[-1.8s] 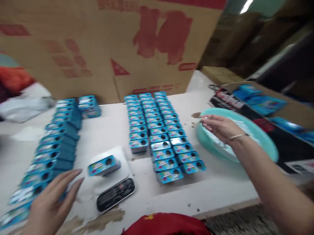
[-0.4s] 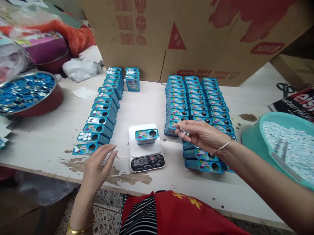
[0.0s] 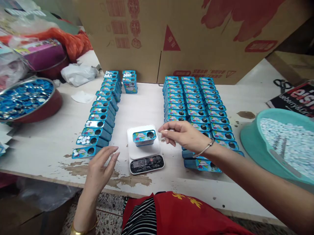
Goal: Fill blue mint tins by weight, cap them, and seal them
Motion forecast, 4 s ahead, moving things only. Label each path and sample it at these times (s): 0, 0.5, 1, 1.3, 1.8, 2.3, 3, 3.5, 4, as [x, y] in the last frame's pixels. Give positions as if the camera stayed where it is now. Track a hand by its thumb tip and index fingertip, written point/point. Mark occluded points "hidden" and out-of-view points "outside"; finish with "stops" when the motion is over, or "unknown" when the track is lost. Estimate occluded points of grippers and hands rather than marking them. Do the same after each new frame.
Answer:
blue mint tin: [145, 137] [145, 137] [145, 137] [145, 137] [145, 137] [145, 137] [161, 136] [178, 134] [178, 134]
handful of white mints: [165, 137] [170, 138] [176, 138] [162, 137] [166, 134] [164, 135] hidden hidden hidden
left hand: [118, 155]/[120, 150] [117, 155]/[119, 150] [117, 154]/[119, 150] [118, 154]/[120, 150] [117, 153]/[119, 150] [119, 153]/[121, 149] [162, 140]/[164, 130] [154, 99]/[152, 90] [136, 89]/[136, 90]
right hand: [160, 133]/[159, 134] [149, 133]/[141, 135] [170, 132]/[168, 130] [158, 130]/[161, 137] [155, 128]/[155, 126] [161, 129]/[166, 134] [212, 126]/[211, 134] [241, 127]/[230, 138] unknown

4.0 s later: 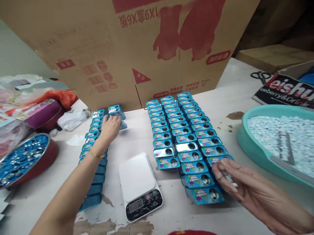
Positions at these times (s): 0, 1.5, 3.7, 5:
blue mint tin: [121, 124] [134, 174] stops
handful of white mints: hidden [145, 181] hidden [169, 218]
left hand: [121, 126]/[121, 126] [117, 209]/[118, 202] [113, 194]/[115, 188] [111, 200]/[113, 193]

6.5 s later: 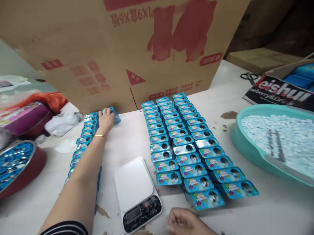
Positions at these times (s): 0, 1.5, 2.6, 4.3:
blue mint tin: [113, 117] [174, 193] stops
blue mint tin: [103, 125] [103, 125] [103, 125] [113, 133]
handful of white mints: hidden outside [148, 230] [174, 226]
left hand: [116, 118]/[115, 118] [96, 220]/[95, 205] [116, 180]/[121, 172] [113, 134]/[111, 135]

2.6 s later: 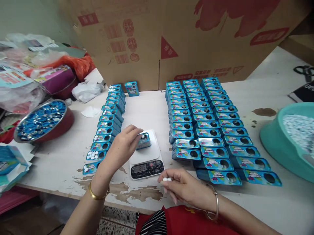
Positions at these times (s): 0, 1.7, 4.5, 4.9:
blue mint tin: [132, 88] [137, 100] [142, 142] [142, 142]
handful of white mints: [167, 180] [186, 184] outside hidden
left hand: [142, 137]/[146, 134] [137, 101]/[134, 102] unknown
right hand: [159, 182]/[160, 186] [177, 181]/[176, 192] outside unknown

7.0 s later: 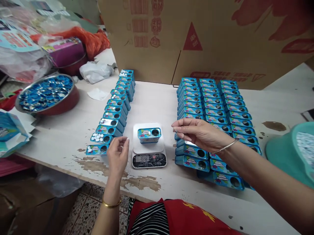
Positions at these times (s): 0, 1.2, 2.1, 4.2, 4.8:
left hand: [128, 140]/[128, 140] [152, 133]/[152, 128] [133, 139]/[135, 133] [131, 151]/[133, 149] [137, 146]/[139, 141]
right hand: [174, 129]/[174, 127] [160, 129]/[161, 132] [166, 125]/[165, 124] unknown

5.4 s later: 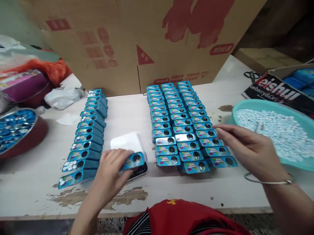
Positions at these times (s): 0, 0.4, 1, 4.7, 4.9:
blue mint tin: [132, 161] [173, 176] [168, 173] stops
blue mint tin: [73, 179] [73, 179] [76, 180] [120, 147] [120, 147]
left hand: [134, 165]/[136, 153] [170, 184]/[172, 170] [78, 189]/[78, 187] unknown

